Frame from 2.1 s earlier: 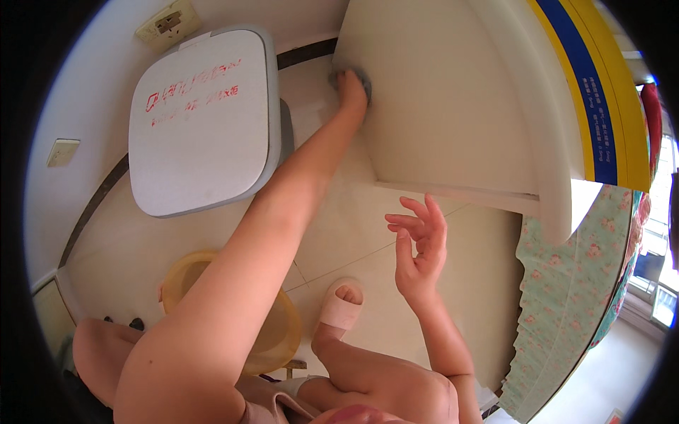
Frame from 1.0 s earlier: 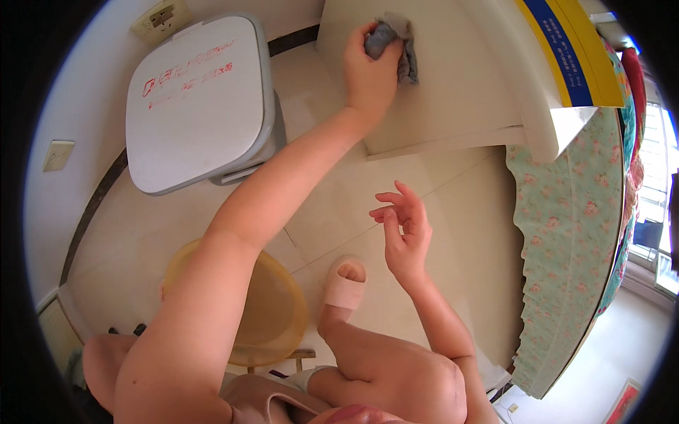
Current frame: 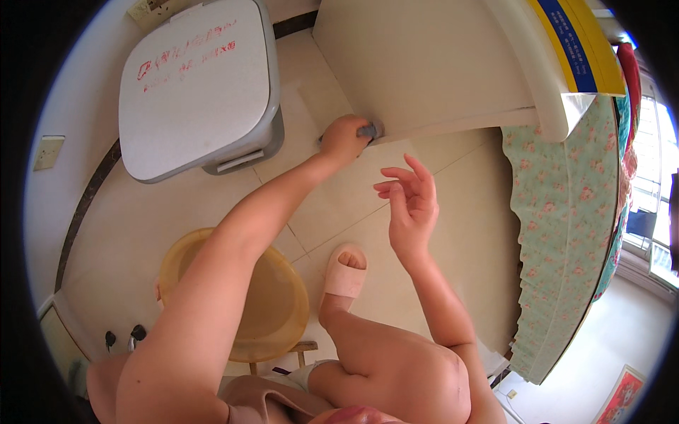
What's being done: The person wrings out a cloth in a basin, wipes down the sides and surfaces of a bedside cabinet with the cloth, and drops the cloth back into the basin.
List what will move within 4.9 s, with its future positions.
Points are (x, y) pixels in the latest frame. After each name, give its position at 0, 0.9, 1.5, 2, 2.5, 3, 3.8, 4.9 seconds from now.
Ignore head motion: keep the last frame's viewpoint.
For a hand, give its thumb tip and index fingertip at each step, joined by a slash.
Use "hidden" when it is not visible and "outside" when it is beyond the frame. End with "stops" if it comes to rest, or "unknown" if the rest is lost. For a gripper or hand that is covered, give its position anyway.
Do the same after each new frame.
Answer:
blue and gray cloth: (369, 131) (364, 166) (465, 112) (465, 69) (351, 69) outside (354, 37) (329, 45)
left hand: (363, 138)/(364, 129) (343, 159)/(348, 150) (466, 104)/(462, 78) (463, 65)/(456, 41) (341, 56)/(334, 53) outside (335, 68)/(343, 70) (327, 56)/(320, 44)
right hand: (391, 188)/(401, 158) (385, 204)/(391, 178) (440, 164)/(459, 159) (445, 143)/(466, 130) (353, 126)/(361, 88) (405, 78)/(459, 32) (327, 82)/(361, 52) (318, 73)/(329, 61)

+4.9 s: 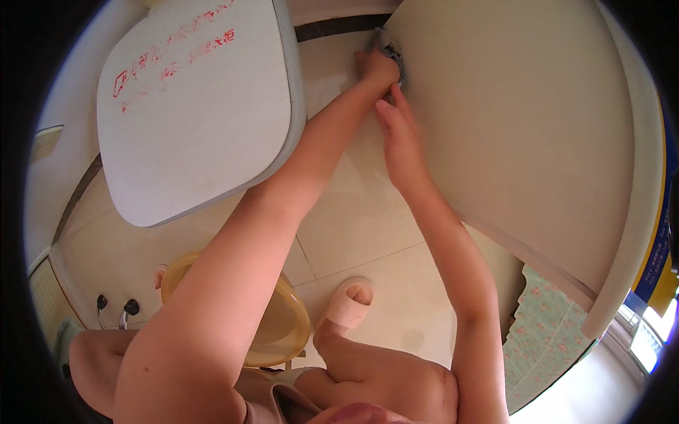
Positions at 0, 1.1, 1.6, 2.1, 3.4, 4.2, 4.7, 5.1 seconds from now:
blue and gray cloth: (389, 53) (379, 40) (385, 107) (410, 176) (379, 275) (406, 278) (527, 200) (460, 156)
left hand: (385, 66)/(379, 48) (376, 49)/(368, 30) (384, 128)/(374, 100) (403, 190)/(397, 170) (363, 253)/(384, 267) (388, 255)/(417, 244) (520, 203)/(529, 170) (458, 135)/(435, 114)
right hand: (377, 103)/(390, 83) (388, 91)/(390, 74) (388, 192)/(395, 158) (389, 238)/(399, 209) (433, 293)/(426, 282) (377, 318)/(384, 319) (477, 260)/(499, 263) (448, 222)/(470, 217)

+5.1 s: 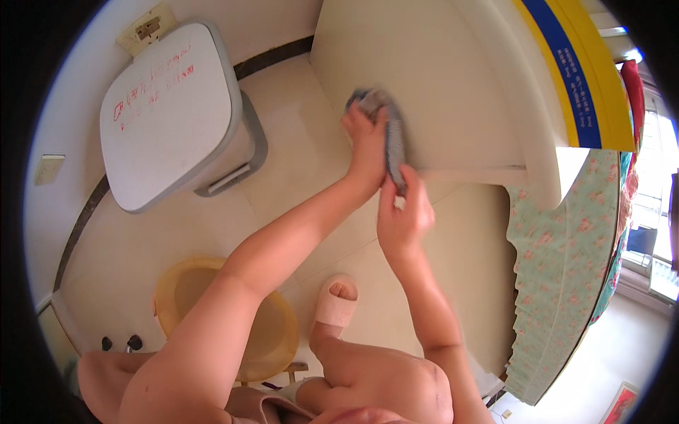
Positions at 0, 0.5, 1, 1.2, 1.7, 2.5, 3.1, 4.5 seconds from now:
blue and gray cloth: (384, 125) (353, 92) (344, 44) (345, 119) (397, 169) (468, 158) (369, 221) (531, 95)
left hand: (380, 110)/(361, 103) (346, 82)/(336, 88) (337, 34)/(325, 37) (319, 113)/(324, 119) (402, 153)/(398, 163) (484, 153)/(475, 122) (369, 186)/(362, 189) (524, 165)/(543, 181)
right hand: (388, 182)/(403, 169) (362, 143)/(367, 127) (359, 94)/(360, 85) (347, 160)/(348, 157) (385, 224)/(390, 210) (417, 215)/(434, 209) (407, 228)/(397, 224) (548, 110)/(532, 95)

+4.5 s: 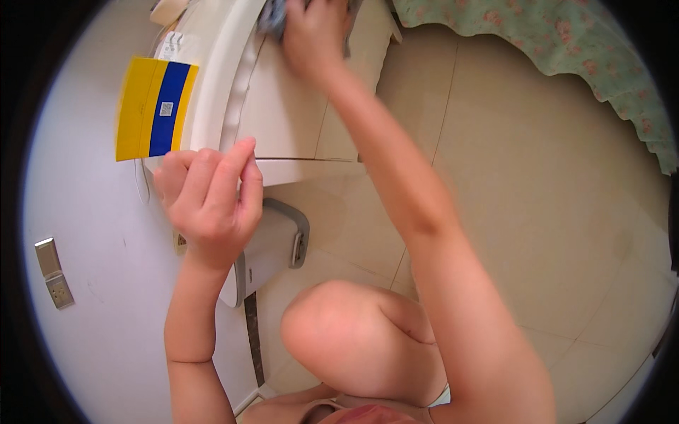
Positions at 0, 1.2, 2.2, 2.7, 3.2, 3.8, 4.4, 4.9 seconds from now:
blue and gray cloth: (278, 17) (311, 63) (313, 54) (314, 61) (328, 24) (357, 45) (353, 87) (364, 74)
left hand: (237, 160)/(247, 142) (233, 164)/(244, 147) (236, 165)/(244, 154) (239, 164)/(247, 157) (234, 173)/(245, 158) (229, 172)/(244, 152) (227, 172)/(243, 154) (230, 166)/(243, 154)
right hand: (284, 3)/(295, 0) (284, 82)/(292, 69) (282, 71)/(287, 75) (301, 70)/(315, 54) (322, 10)/outside (333, 71)/(336, 53) (327, 97)/(334, 92) (349, 74)/(364, 62)

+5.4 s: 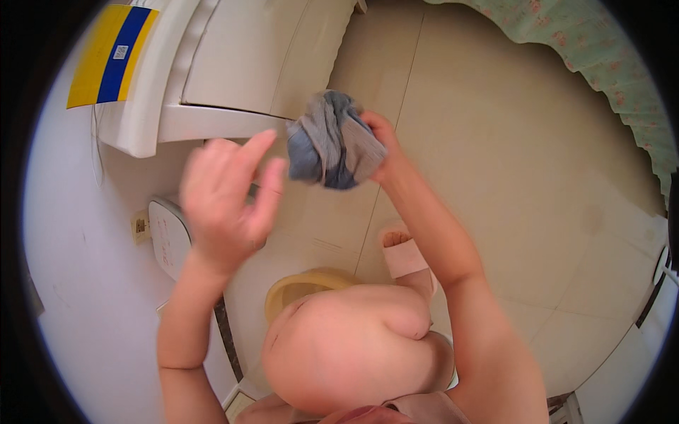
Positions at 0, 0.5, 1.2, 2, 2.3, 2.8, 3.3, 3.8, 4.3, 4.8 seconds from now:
blue and gray cloth: (334, 141) (303, 184) (213, 78) (288, 95) (339, 67) (310, 88) (308, 118) (343, 44) (340, 41) (313, 137)
left hand: (269, 168)/(255, 130) (293, 174)/(294, 154) (194, 148)/(208, 109) (172, 105)/(192, 76) (177, 110)/(198, 87) (255, 121)/(276, 97) (272, 116)/(281, 100) (278, 119)/(289, 104) (282, 122)/(290, 107) (283, 114)/(287, 108)
right hand: (342, 120)/(329, 123) (382, 145)/(361, 141) (185, 124)/(182, 73) (296, 74)/(318, 54) (343, 58)/(339, 48) (319, 74)/(329, 61) (311, 108)/(314, 101) (343, 42)/(342, 39) (350, 19)/(345, 19) (315, 134)/(315, 133)

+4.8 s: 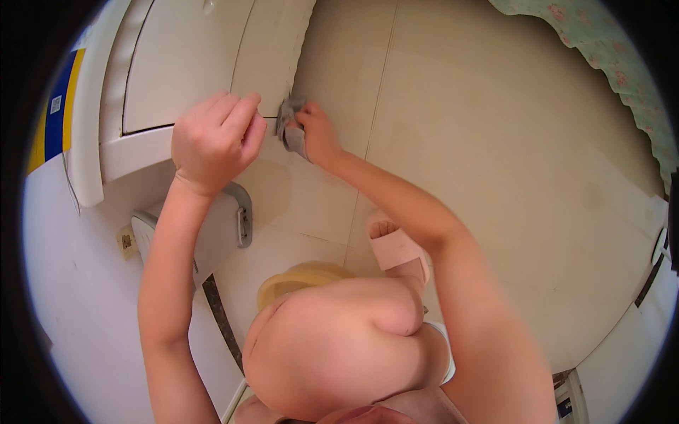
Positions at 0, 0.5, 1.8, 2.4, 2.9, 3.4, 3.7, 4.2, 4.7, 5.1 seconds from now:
blue and gray cloth: (291, 125) (320, 200) (138, 140) (304, 128) (297, 95) (309, 14) (289, 82) (309, 14) (293, 109) (323, 219)
left hand: (246, 112)/(249, 105) (295, 207)/(292, 177) (170, 222)/(164, 213) (293, 170)/(294, 160) (283, 121)/(285, 93) (253, 85)/(274, 56) (245, 103)/(267, 74) (253, 116)/(273, 89) (250, 207)/(262, 192) (284, 334)/(283, 330)
right hand: (293, 122)/(293, 120) (324, 168)/(310, 167) (147, 207)/(117, 159) (290, 148)/(300, 126) (283, 112)/(296, 95) (301, 13)/(310, 7) (284, 85)/(297, 65) (309, 1)/(312, 0) (284, 120)/(289, 99) (310, 206)/(313, 212)

